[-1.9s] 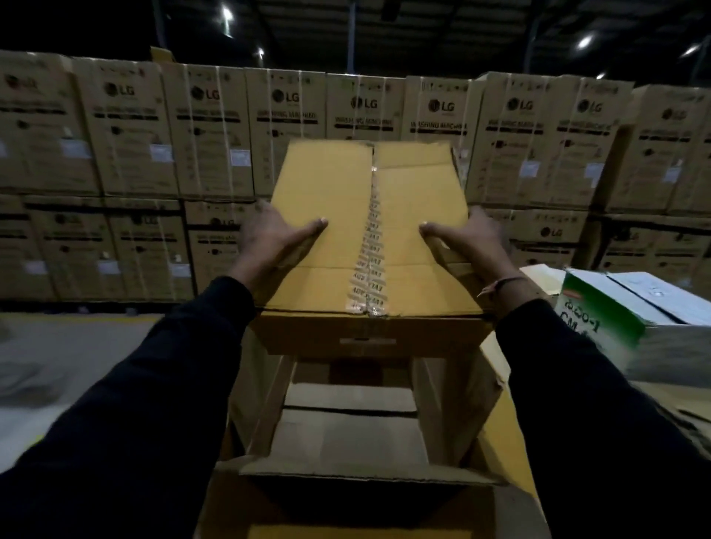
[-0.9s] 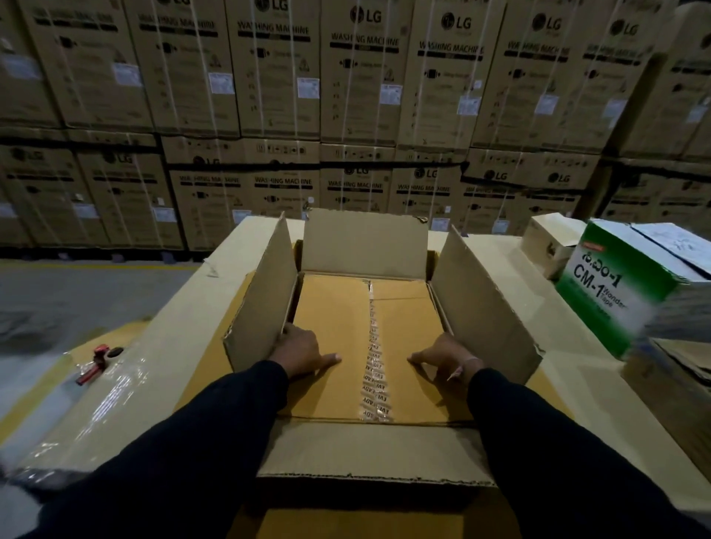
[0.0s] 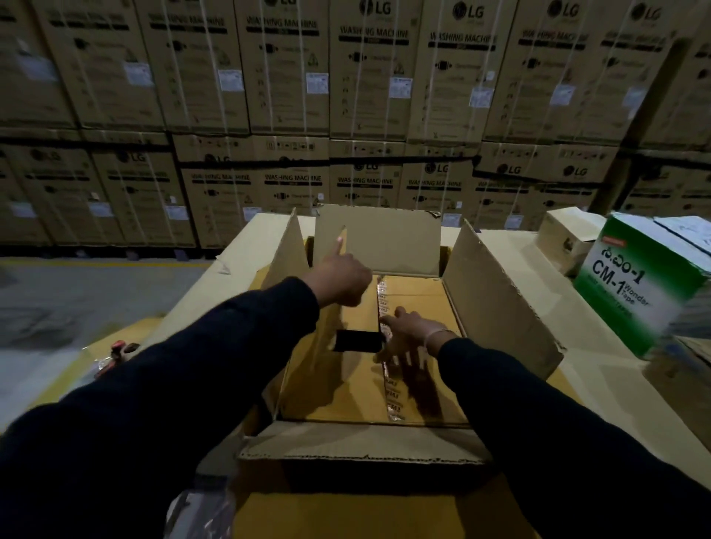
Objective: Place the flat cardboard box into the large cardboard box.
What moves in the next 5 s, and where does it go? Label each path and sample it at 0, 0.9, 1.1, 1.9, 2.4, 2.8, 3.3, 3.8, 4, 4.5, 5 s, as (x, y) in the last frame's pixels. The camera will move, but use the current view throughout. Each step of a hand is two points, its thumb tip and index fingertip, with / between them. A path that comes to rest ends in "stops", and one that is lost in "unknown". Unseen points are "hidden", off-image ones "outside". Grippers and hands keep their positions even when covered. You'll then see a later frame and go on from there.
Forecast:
yellow-brown taped cardboard box: (375, 350) (385, 342) (385, 346) (385, 354) (391, 343) (389, 347) (381, 342) (383, 337) (380, 346) (376, 344) (376, 341)
left hand: (355, 294)/(354, 289) (273, 329)/(279, 301) (303, 307)/(298, 286) (373, 312)/(391, 286) (374, 239)/(396, 204) (360, 257)/(373, 237) (298, 294)/(301, 279) (289, 312)/(294, 286) (284, 316)/(280, 280) (277, 312)/(257, 280) (292, 303)/(289, 263)
right hand: (379, 353)/(383, 319) (497, 347)/(491, 319) (467, 345)/(470, 324) (458, 327)/(462, 296) (462, 320)/(461, 275) (472, 335)/(458, 302) (418, 341)/(432, 360) (468, 376)/(467, 367) (488, 457)/(465, 397) (499, 359)/(502, 323) (475, 343)/(484, 326)

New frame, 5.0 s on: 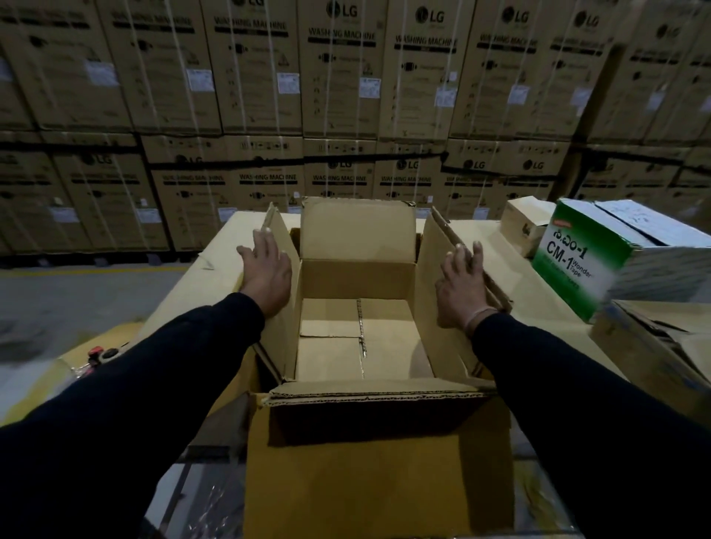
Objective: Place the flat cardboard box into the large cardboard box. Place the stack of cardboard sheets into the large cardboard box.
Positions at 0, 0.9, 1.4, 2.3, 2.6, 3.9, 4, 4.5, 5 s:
yellow-brown taped cardboard box: (360, 317) (355, 312) (356, 309) (311, 290) stops
worn flat brown cardboard box: (658, 350) (658, 350) (658, 350) (658, 350) (658, 350) (670, 400) (670, 400) (653, 406) (643, 400)
left hand: (285, 282)/(280, 246) (267, 297)/(260, 272) (296, 296)/(285, 261) (561, 309)/(542, 261) (688, 362)/(660, 312) outside/(689, 300) outside/(691, 299) outside/(690, 329) outside
right hand: (445, 307)/(452, 293) (477, 309)/(483, 284) (455, 302)/(464, 270) (625, 314)/(657, 275) outside outside outside outside outside

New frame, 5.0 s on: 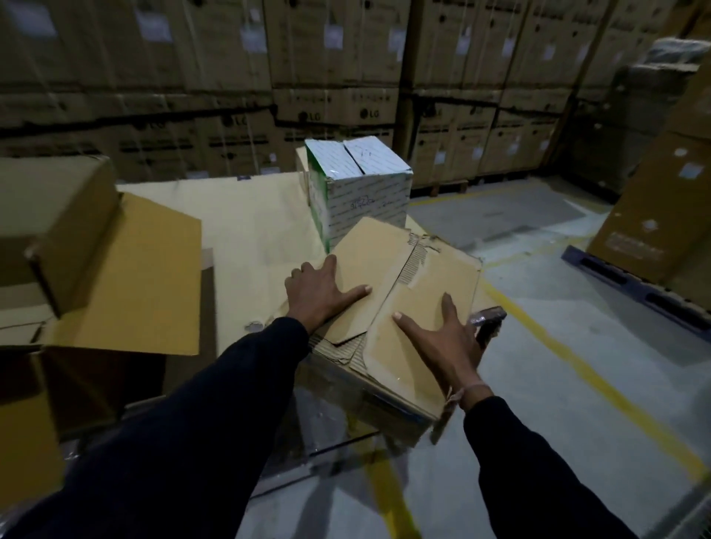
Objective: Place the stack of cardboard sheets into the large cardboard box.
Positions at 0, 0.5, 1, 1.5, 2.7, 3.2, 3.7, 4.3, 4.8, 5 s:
worn flat brown cardboard box: (389, 317) (334, 197) (190, 46) (40, 38) (81, 284) (96, 309) (92, 310) (103, 307) (84, 305) (78, 302)
left hand: (372, 286)/(330, 266) (257, 155)/(210, 120) outside outside outside outside outside outside outside outside
right hand: (398, 311)/(448, 293) (296, 177)/(378, 150) outside outside outside/(9, 226) outside/(45, 268) outside (50, 278)/(61, 272) outside/(17, 302) outside/(5, 281)

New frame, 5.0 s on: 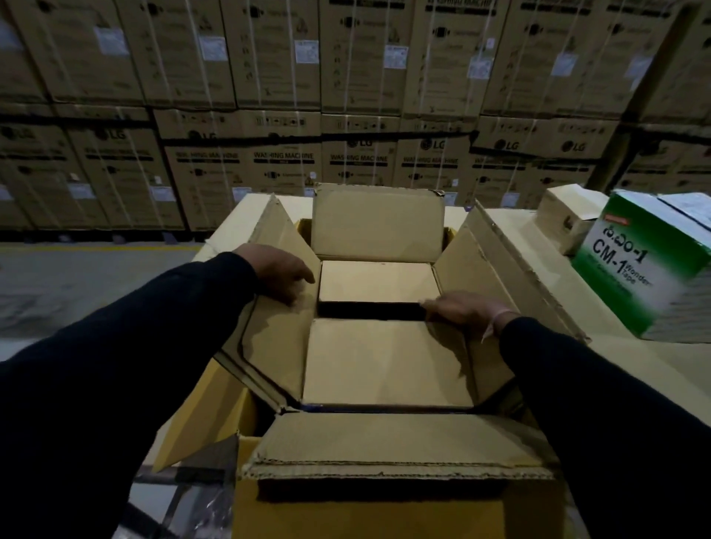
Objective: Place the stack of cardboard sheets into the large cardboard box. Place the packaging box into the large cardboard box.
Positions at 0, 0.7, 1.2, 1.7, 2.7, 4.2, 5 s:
worn flat brown cardboard box: (378, 325) (381, 351) (382, 331) (381, 327) (375, 333) (537, 321) (537, 321)
left hand: (294, 305)/(309, 279) (365, 318)/(370, 261) (362, 220)/(371, 203) (337, 254)/(356, 239) (303, 323)/(302, 280) (389, 314)/(386, 250) outside
right hand: (421, 302)/(431, 324) (471, 419)/(447, 346) (473, 416)/(443, 350) (480, 411)/(449, 351) (475, 349)/(469, 288) (465, 301)/(498, 241) outside

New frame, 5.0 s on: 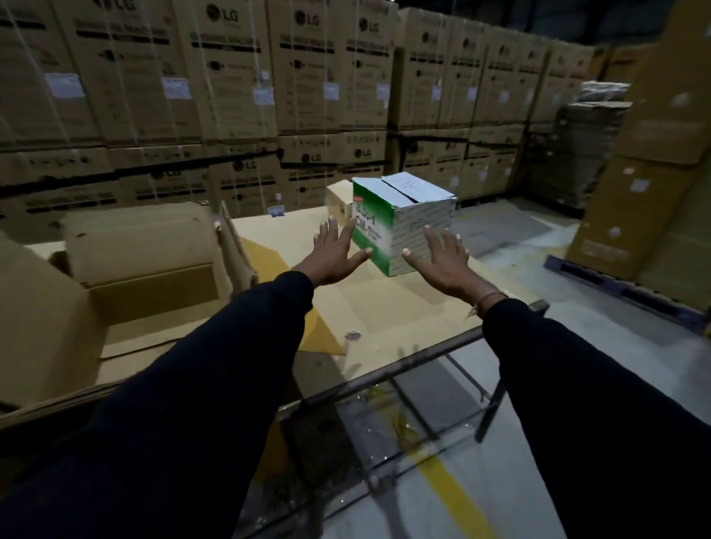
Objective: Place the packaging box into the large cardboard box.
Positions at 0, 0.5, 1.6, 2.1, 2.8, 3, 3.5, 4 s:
green and white CM-1 tape box: (402, 220) (402, 220) (395, 224) (401, 217) (369, 151) (361, 118) (277, 44) (136, 38)
left hand: (369, 251)/(350, 219) (404, 215)/(384, 202) (399, 193)/(380, 189) (411, 195)/(394, 182) (382, 157)/(355, 117) (368, 137)/(335, 87) (266, 80)/(219, 7) (91, 49)/outside
right hand: (405, 251)/(427, 227) (435, 221)/(450, 208) (426, 192)/(428, 184) (436, 196)/(434, 181) (414, 164)/(422, 126) (401, 144)/(416, 96) (310, 89)/(330, 31) (155, 58)/outside

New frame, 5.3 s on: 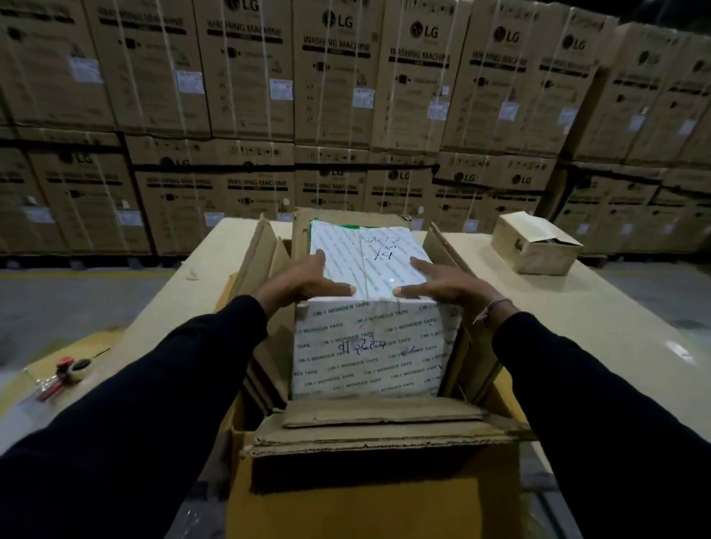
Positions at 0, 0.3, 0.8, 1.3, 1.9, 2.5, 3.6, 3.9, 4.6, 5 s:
green and white CM-1 tape box: (370, 309) (373, 314) (371, 315) (365, 316) (375, 318) (374, 314) (360, 316) (359, 315) (360, 320) (360, 321)
left hand: (356, 291)/(318, 251) (357, 308)/(319, 260) (364, 302)/(339, 265) (345, 289)/(335, 262) (355, 297)/(341, 265) (410, 294)/(381, 301) (305, 273)/(301, 251) (286, 270)/(293, 245) (304, 273)/(299, 260) (307, 272)/(299, 247)
right hand: (394, 289)/(410, 259) (394, 304)/(411, 271) (377, 324)/(396, 278) (369, 316)/(383, 281) (426, 309)/(429, 288) (430, 310)/(431, 288) (380, 346)/(387, 355) (370, 288)/(383, 308) (382, 288)/(388, 290) (366, 327)/(370, 341)

